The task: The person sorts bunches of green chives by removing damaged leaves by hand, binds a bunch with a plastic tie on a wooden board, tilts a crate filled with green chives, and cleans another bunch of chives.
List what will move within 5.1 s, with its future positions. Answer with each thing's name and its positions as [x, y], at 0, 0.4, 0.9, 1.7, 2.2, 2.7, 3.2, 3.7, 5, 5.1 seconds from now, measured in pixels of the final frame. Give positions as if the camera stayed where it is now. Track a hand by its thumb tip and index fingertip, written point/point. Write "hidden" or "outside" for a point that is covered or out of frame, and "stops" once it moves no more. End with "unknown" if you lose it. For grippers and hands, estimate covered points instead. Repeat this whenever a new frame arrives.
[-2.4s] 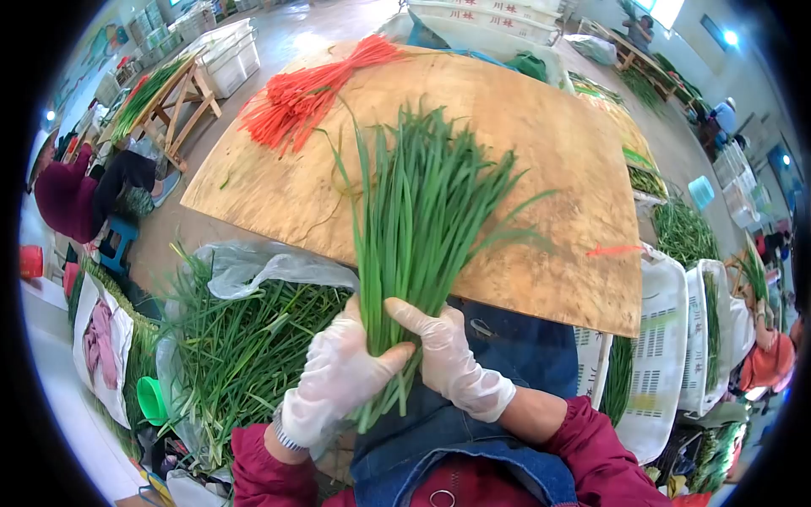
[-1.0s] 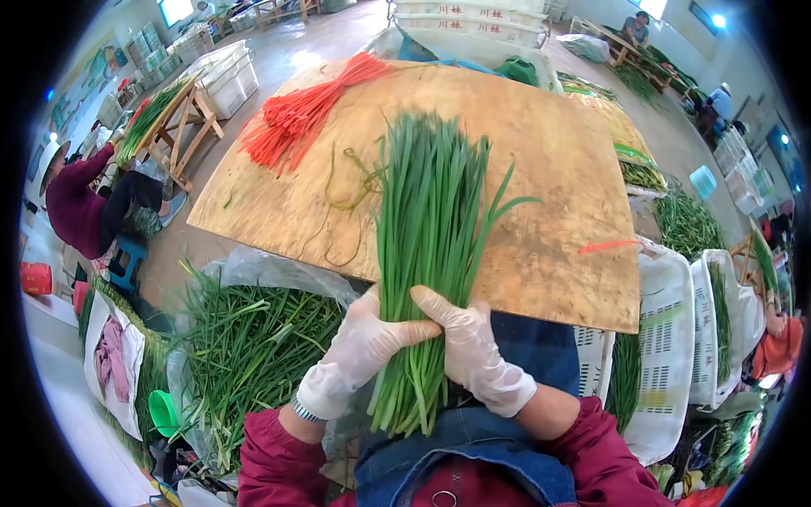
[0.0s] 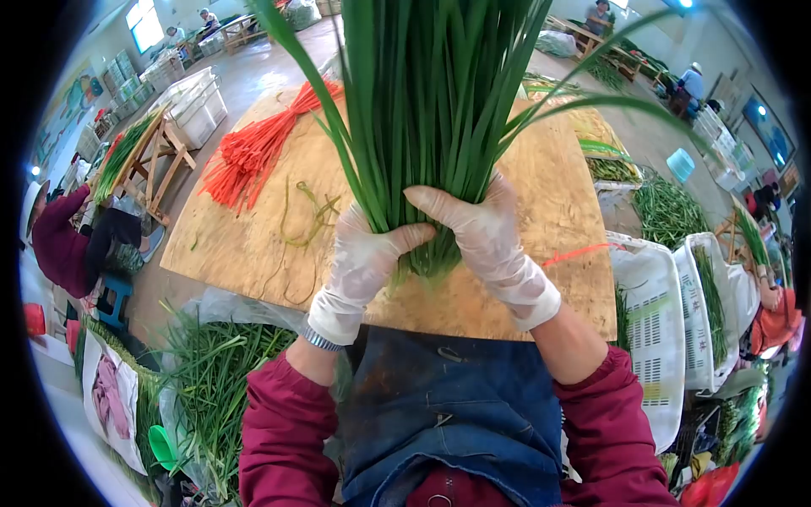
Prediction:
bunch of trimmed green chives: [428, 120] [417, 121] [559, 160] [685, 271] [652, 241] [573, 210] [560, 213] [566, 216] [558, 212] [558, 212]
red plastic tie: [579, 252] [579, 252] [579, 252] [588, 250] [571, 241] [541, 227] [527, 227] [527, 227] [509, 227] [508, 228]
left hand: [428, 231]/[416, 192] [429, 244]/[419, 212] [538, 249]/[498, 161] [543, 266]/[534, 252] [515, 230]/[513, 228] [491, 223]/[488, 217] [539, 272]/[515, 270] [541, 258]/[520, 262] [508, 223]/[501, 216] [504, 228]/[500, 219]
right hand: [413, 193]/[426, 154] [408, 205]/[416, 171] [542, 173]/[521, 153] [704, 274]/[678, 243] [664, 229]/[642, 221] [571, 202]/[565, 207] [557, 203]/[552, 206] [573, 202]/[560, 202] [602, 238]/[600, 231] [605, 241]/[605, 234]

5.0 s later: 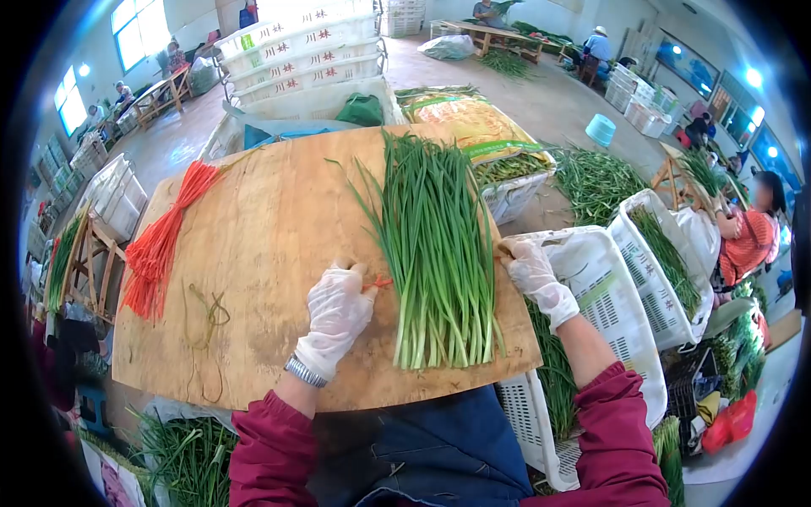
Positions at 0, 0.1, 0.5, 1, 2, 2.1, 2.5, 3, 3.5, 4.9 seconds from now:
red plastic tie: [385, 281] [385, 282] [389, 279] [384, 287] [475, 269] stops
white plastic crate of chives: [577, 349] [577, 349] [577, 349] [577, 349] [577, 349] [577, 349] [587, 337] stops
left hand: [371, 285]/[363, 279] [372, 289]/[366, 281] [366, 286]/[369, 282] [363, 286]/[363, 277] [511, 422]/[519, 414] [520, 418]/[528, 409] [542, 411]/[556, 387] [540, 398]/[543, 386] stops
right hand: [501, 257]/[498, 249] [505, 260]/[504, 252] [519, 284]/[517, 282] [518, 260]/[517, 256] [633, 338]/[629, 333] [625, 373]/[621, 370] [601, 414]/[605, 411] [591, 406]/[602, 399] [587, 407]/[597, 403] [603, 393]/[606, 392]

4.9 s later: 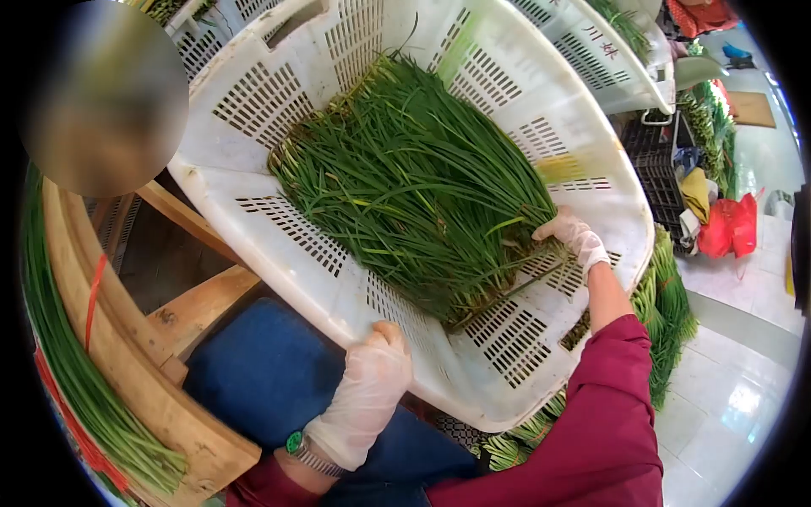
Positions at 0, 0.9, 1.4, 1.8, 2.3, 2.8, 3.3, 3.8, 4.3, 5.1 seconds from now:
bunch of untrimmed green chives: [497, 165] hidden hidden outside outside hidden hidden hidden hidden hidden

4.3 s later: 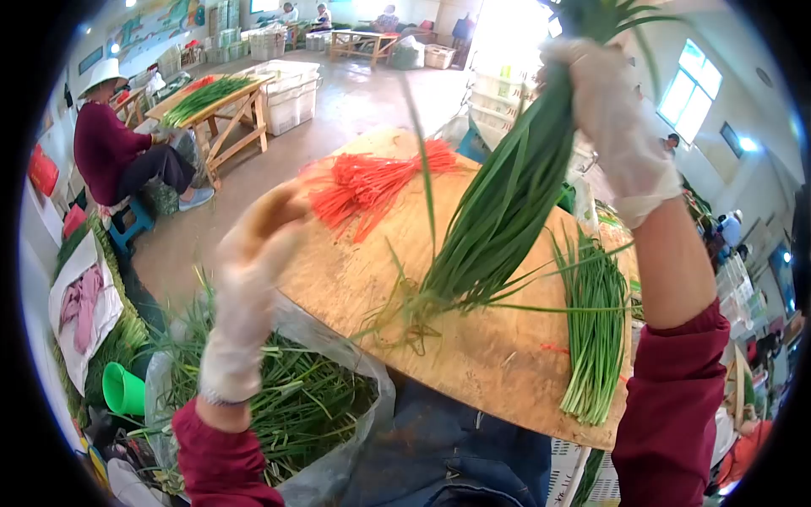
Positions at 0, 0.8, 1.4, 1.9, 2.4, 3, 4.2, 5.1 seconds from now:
bunch of untrimmed green chives: [513, 190] [473, 216] [486, 220] [494, 213] [493, 223] [535, 210] [527, 222] [511, 223]
left hand: [295, 221]/[293, 186] [283, 378]/[271, 360] [350, 396]/[333, 376] [265, 347]/[258, 341] [238, 388]/[224, 392] [238, 356]/[227, 358] [472, 340]/[472, 329] [230, 425]/[227, 417]
right hand: [538, 39]/[541, 54] [473, 81]/[484, 87] [503, 76]/[503, 87] [509, 80]/[513, 89] [513, 97]/[520, 118] [573, 86]/[572, 102] [573, 102]/[562, 111] [560, 107]/[566, 118]

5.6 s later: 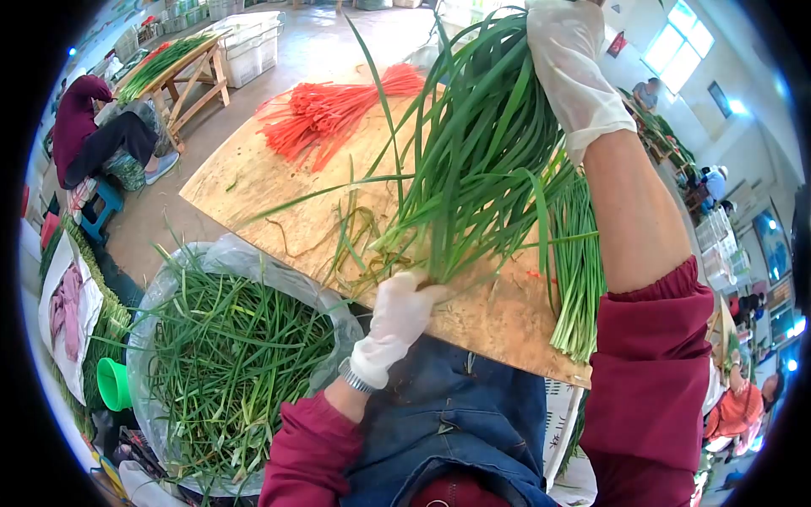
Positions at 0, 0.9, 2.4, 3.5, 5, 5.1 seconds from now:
bunch of untrimmed green chives: [488, 133] [493, 143] [522, 141] [530, 151] [569, 183] [569, 182]
left hand: [442, 291]/[434, 280] [376, 348]/[359, 338] [312, 332]/[317, 335] [391, 296]/[391, 289] [463, 293]/[456, 280] [464, 297]/[459, 279]
right hand: outside outside/[553, 9] [567, 15]/[574, 28] [594, 32]/[595, 42] [646, 70]/[653, 103] [648, 72]/[653, 103]

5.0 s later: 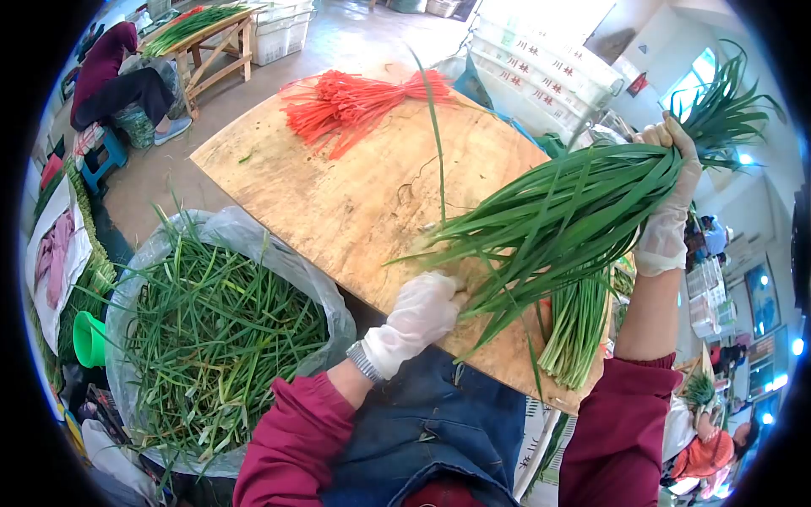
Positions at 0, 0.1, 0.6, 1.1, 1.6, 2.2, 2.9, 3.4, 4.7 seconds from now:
bunch of untrimmed green chives: [583, 209] [584, 208] [584, 212] [599, 218] [598, 222] [594, 217] [592, 216] [582, 222] [591, 220]
left hand: [463, 301]/[457, 288] [466, 305]/[462, 287] [476, 310]/[467, 292] [252, 371]/[248, 365] [478, 284]/[476, 247] [476, 278]/[485, 254] [474, 268]/[477, 251] [349, 344]/[348, 331] [442, 301]/[430, 271]
right hand: [671, 116]/[672, 146] [672, 117]/[672, 147] [671, 122]/[674, 153] [683, 138]/[683, 158] [678, 144]/[672, 140] [674, 133]/[674, 157] [668, 134]/[665, 149] [665, 134]/[656, 127] [672, 119]/[672, 148]

